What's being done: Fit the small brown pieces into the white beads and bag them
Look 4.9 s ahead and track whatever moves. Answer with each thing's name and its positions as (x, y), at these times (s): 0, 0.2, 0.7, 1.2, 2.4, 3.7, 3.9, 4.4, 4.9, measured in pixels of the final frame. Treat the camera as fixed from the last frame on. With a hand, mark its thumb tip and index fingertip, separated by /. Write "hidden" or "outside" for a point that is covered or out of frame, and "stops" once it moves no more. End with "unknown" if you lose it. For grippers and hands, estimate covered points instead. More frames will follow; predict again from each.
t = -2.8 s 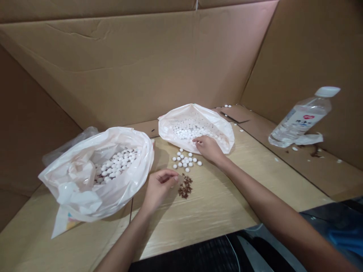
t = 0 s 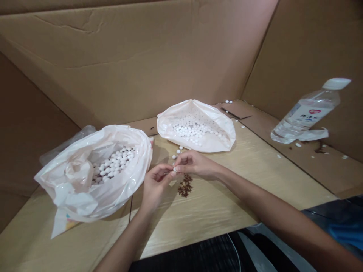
white bead: (175, 170) (176, 164) (181, 148) (181, 148) hidden hidden hidden hidden hidden
left hand: (177, 172)/(174, 171) (177, 172)/(174, 168) (180, 178)/(189, 178) (181, 179)/(190, 176) (177, 174)/(174, 170) (175, 171)/(172, 168) (174, 171)/(170, 169) (176, 171)/(171, 168) (177, 172)/(173, 169)
right hand: (174, 171)/(175, 172) (176, 165)/(176, 164) (184, 152)/(182, 151) (187, 150)/(184, 148) (177, 164)/(176, 161) (175, 171)/(173, 168) stops

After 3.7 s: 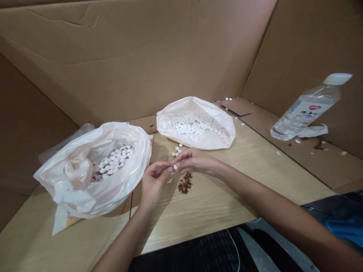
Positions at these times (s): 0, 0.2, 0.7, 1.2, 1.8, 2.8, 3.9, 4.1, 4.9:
left hand: (174, 168)/(171, 166) (174, 168)/(169, 166) (175, 168)/(170, 165) (176, 169)/(172, 166) (176, 170)/(173, 167) (176, 171)/(171, 170) (181, 172)/(175, 163) (179, 173)/(175, 165) (177, 174)/(177, 172)
right hand: (174, 168)/(173, 166) (175, 168)/(173, 166) (175, 168)/(173, 166) (176, 169)/(174, 165) (176, 170)/(173, 167) (175, 171)/(172, 169) (173, 163)/(171, 157) (174, 165)/(171, 156) (175, 174)/(171, 162)

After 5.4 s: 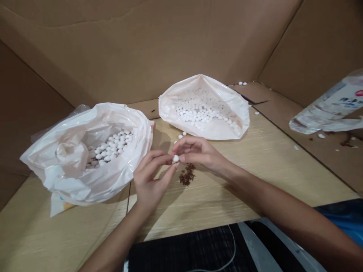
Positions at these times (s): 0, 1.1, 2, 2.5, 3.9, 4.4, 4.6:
white bead: (176, 159) (194, 128) hidden hidden hidden hidden hidden
handful of white beads: hidden (188, 147) (177, 147) (175, 146) (72, 137) hidden hidden
left hand: (176, 164)/(176, 159) (177, 161)/(171, 141) (165, 150)/(165, 137) (165, 150)/(165, 140) unknown
right hand: (177, 161)/(174, 153) (191, 131)/(192, 129) (177, 150)/(175, 138) (176, 146)/(176, 143) (64, 137)/(80, 143) (164, 119)/(165, 124) (179, 142)/(181, 134)

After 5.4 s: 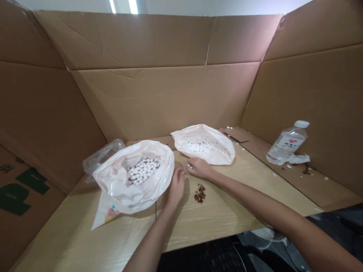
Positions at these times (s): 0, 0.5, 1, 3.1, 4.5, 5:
handful of white beads: (191, 167) (133, 158) hidden hidden hidden hidden
right hand: (188, 165)/(189, 167) (125, 160)/(132, 158) (187, 149)/(186, 151) (138, 162)/(137, 158) (202, 147)/(202, 146) (202, 147)/(205, 147)

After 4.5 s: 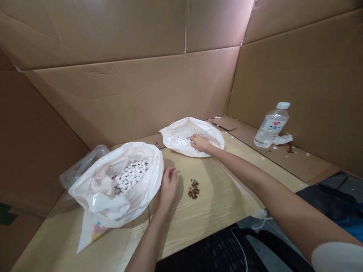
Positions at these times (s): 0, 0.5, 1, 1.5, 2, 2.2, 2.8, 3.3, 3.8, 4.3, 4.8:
handful of white beads: hidden hidden hidden hidden hidden (196, 139) (196, 160) (195, 164) (194, 168) (191, 174) (192, 175)
left hand: (175, 171)/(176, 169) (175, 171)/(176, 170) (175, 171)/(176, 170) (175, 171)/(176, 171) (176, 171)/(177, 171) (175, 171)/(177, 170) (187, 178)/(192, 177) (191, 178)/(195, 180) (188, 173)/(185, 172) (189, 172)/(185, 171) (191, 174)/(188, 173)
right hand: (192, 141)/(192, 140) (192, 141)/(195, 141) (192, 146)/(196, 142) (193, 145)/(195, 141) (192, 141)/(194, 141) (192, 136)/(192, 139) (189, 154)/(191, 159) (189, 158)/(190, 163) (187, 164)/(191, 169) (184, 167)/(190, 176) (185, 169)/(189, 180)

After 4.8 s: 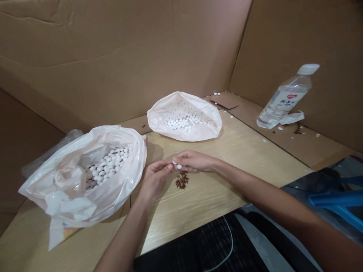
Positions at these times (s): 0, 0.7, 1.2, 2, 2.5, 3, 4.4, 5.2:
handful of white beads: (178, 165) (180, 170) (181, 170) (181, 157) (181, 157) (178, 159) (175, 164) (179, 152)
small brown piece: hidden hidden hidden hidden (179, 174) (175, 164) (173, 164) (176, 148)
left hand: (175, 166)/(173, 163) (178, 169)/(174, 168) (178, 168)/(176, 169) (177, 176)/(184, 175) (179, 176)/(183, 177) (177, 168)/(174, 164) (177, 167)/(168, 168) (181, 171)/(186, 171)
right hand: (170, 159)/(174, 171) (172, 166)/(180, 174) (173, 164)/(181, 173) (174, 150)/(180, 159) (173, 150)/(180, 159) (172, 153)/(177, 162) (167, 159)/(178, 167) (174, 146)/(179, 155)

